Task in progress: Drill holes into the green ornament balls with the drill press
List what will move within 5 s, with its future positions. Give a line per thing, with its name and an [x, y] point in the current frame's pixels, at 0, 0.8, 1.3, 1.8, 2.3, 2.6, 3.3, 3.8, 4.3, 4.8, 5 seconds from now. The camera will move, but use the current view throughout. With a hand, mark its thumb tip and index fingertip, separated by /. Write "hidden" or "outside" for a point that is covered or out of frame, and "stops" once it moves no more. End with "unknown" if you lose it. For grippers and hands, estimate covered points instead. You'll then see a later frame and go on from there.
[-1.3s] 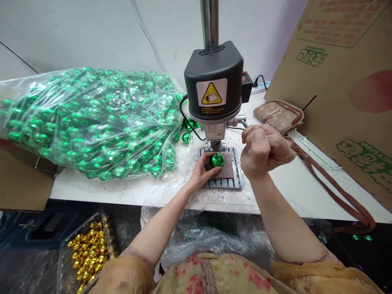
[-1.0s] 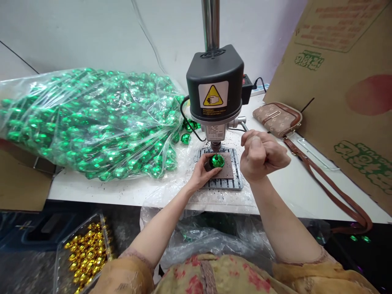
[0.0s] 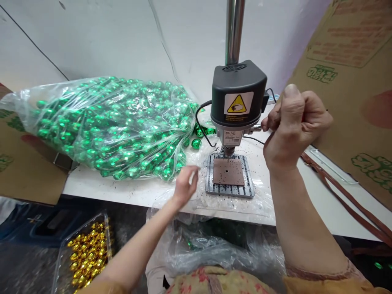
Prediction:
green ornament ball: [197, 145] [199, 158] [216, 162] [222, 162] [227, 165] stops
drill press feed lever: [263, 127] [264, 126] [265, 128] [266, 129] [265, 128] [265, 128] [262, 128] [261, 137] [260, 140] [260, 141] [263, 127]
left hand: [195, 174]/[201, 168] [202, 156]/[195, 151] [218, 162]/[213, 155] [224, 166]/[220, 154] [231, 171]/[225, 158] stops
right hand: [288, 87]/[285, 121] [290, 93]/[282, 128] [287, 92]/[281, 128] [288, 93]/[286, 127] [289, 92]/[286, 127] [285, 94]/[283, 127] [285, 117]/[281, 147] [282, 127]/[282, 154] [275, 137]/[279, 161] [273, 141]/[278, 164] [282, 97]/[283, 129]

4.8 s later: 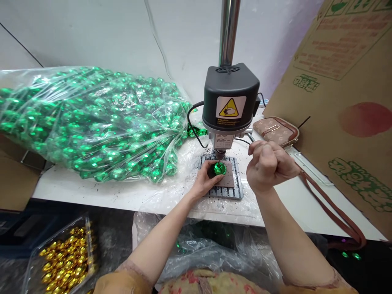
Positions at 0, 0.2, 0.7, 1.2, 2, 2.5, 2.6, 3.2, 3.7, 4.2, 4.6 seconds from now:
green ornament ball: [219, 169] [218, 168] [215, 239] hidden hidden hidden hidden hidden hidden hidden hidden
drill press feed lever: [251, 145] [254, 132] [252, 132] [250, 133] [253, 135] [260, 140] [260, 140] [259, 137] [262, 137] stops
large clear bag of green balls: [100, 123] [100, 123] [100, 123] [87, 126] [83, 128] [74, 140] [71, 142] [28, 191] stops
open clear plastic collection bag: [207, 246] [207, 246] [207, 246] [207, 246] [207, 246] [207, 246] [207, 246] [208, 245] [200, 240] [193, 236] [188, 233]
left hand: [224, 175]/[218, 163] [223, 173]/[216, 162] [217, 262]/[230, 252] [171, 170]/[160, 161] [168, 174]/[173, 168] [170, 177]/[171, 163] [170, 177]/[170, 163] [201, 247]/[206, 235] unknown
right hand: [263, 147]/[267, 169] [273, 104]/[273, 136] [280, 97]/[275, 129] [278, 104]/[274, 134] [280, 104]/[271, 136] [289, 101]/[275, 131] [290, 101]/[275, 131] [296, 100]/[271, 124] [297, 103]/[270, 123] [302, 109]/[268, 120] [299, 114]/[270, 121]

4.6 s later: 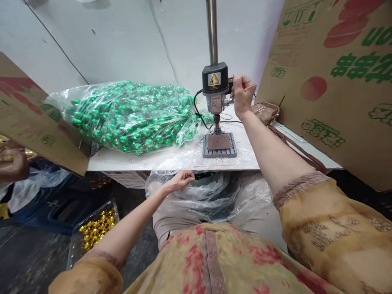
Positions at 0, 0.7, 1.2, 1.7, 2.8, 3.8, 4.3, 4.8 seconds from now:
drill press feed lever: [233, 96] [231, 96] [229, 93] [226, 91] stops
large clear bag of green balls: [130, 117] [130, 117] [133, 103] [138, 104] [136, 106] [136, 115] [137, 113] [136, 97]
left hand: [196, 178]/[192, 181] [202, 199]/[203, 193] [177, 134]/[170, 133] [185, 131]/[184, 133] [182, 109]/[179, 110] [143, 140]/[126, 142] [160, 134]/[146, 131] [195, 132]/[195, 125]
right hand: [239, 73]/[237, 87] [235, 71]/[236, 90] [233, 74]/[235, 93] [233, 79]/[234, 95] [230, 85]/[235, 101] stops

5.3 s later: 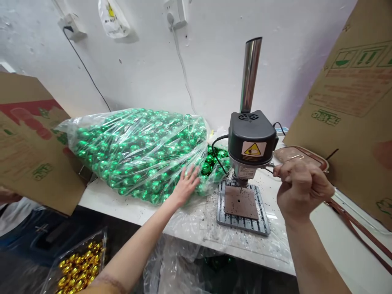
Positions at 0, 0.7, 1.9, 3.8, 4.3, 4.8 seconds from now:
drill press feed lever: [274, 171] [275, 171] [277, 173] [266, 164] [288, 172] [288, 170]
large clear bag of green balls: [141, 154] [140, 154] [164, 154] stops
left hand: [192, 183]/[199, 181] [210, 171]/[209, 162] [225, 187]/[223, 186] unknown
right hand: [294, 163]/[291, 183] [296, 164]/[290, 182] [299, 163]/[294, 182] [265, 155]/[254, 163] [290, 160]/[274, 170] [297, 164]/[293, 185]

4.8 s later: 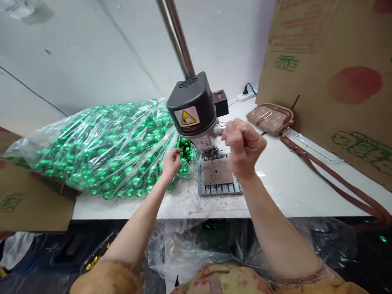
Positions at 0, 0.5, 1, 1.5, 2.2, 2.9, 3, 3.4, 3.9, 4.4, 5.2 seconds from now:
green ornament ball: hidden [183, 156] [199, 172] [208, 165] [212, 167] [215, 168] [215, 168] [215, 168] [216, 167] [216, 167] [213, 169]
drill press feed lever: [224, 134] [220, 136] [218, 140] [217, 138] [217, 138] [216, 126] [216, 125] [216, 135] [219, 140] [221, 141] [217, 129]
left hand: [179, 157]/[183, 153] [186, 159]/[183, 152] [195, 167]/[193, 165] [209, 166]/[203, 160] [217, 171]/[209, 163] [221, 172]/[214, 163] [221, 171]/[214, 163] [220, 171]/[213, 163] [220, 171]/[214, 163] [220, 171]/[214, 163] [218, 172]/[211, 166]
right hand: [227, 126]/[234, 148] [228, 127]/[234, 149] [229, 125]/[232, 148] [229, 126]/[232, 147] [227, 126]/[233, 147] [212, 82]/[227, 113] [212, 83]/[228, 112] [221, 116]/[233, 142] [226, 131]/[240, 153] [227, 140]/[242, 158] [217, 92]/[231, 119]

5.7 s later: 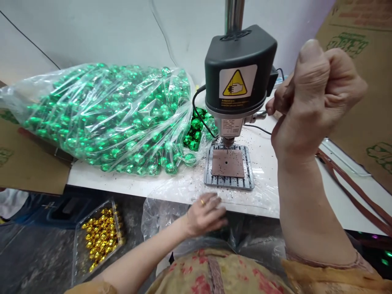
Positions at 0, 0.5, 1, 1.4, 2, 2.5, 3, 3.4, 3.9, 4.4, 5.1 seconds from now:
green ornament ball: hidden [192, 137] [214, 157] [222, 153] [227, 158] [228, 157] [228, 157] [228, 158] [227, 158] [223, 223] hidden
drill press feed lever: [268, 111] [268, 110] [271, 109] [273, 110] [273, 110] [269, 120] [264, 125] [264, 127] [266, 122] [270, 112] [268, 113]
left hand: [221, 216]/[225, 208] [198, 140]/[194, 134] [209, 151]/[209, 145] [226, 158]/[219, 146] [230, 164]/[224, 151] [231, 164]/[225, 151] [232, 164]/[225, 152] [232, 164]/[225, 152] [232, 163]/[225, 152] [227, 242]/[233, 229] [202, 136]/[202, 132]
right hand: [309, 43]/[297, 92] [311, 48]/[297, 95] [315, 49]/[301, 99] [314, 52]/[303, 101] [318, 53]/[301, 102] [298, 86]/[291, 130] [288, 116]/[289, 149] [279, 129]/[284, 155] [292, 104]/[289, 141] [306, 66]/[300, 113] [309, 70]/[293, 114]

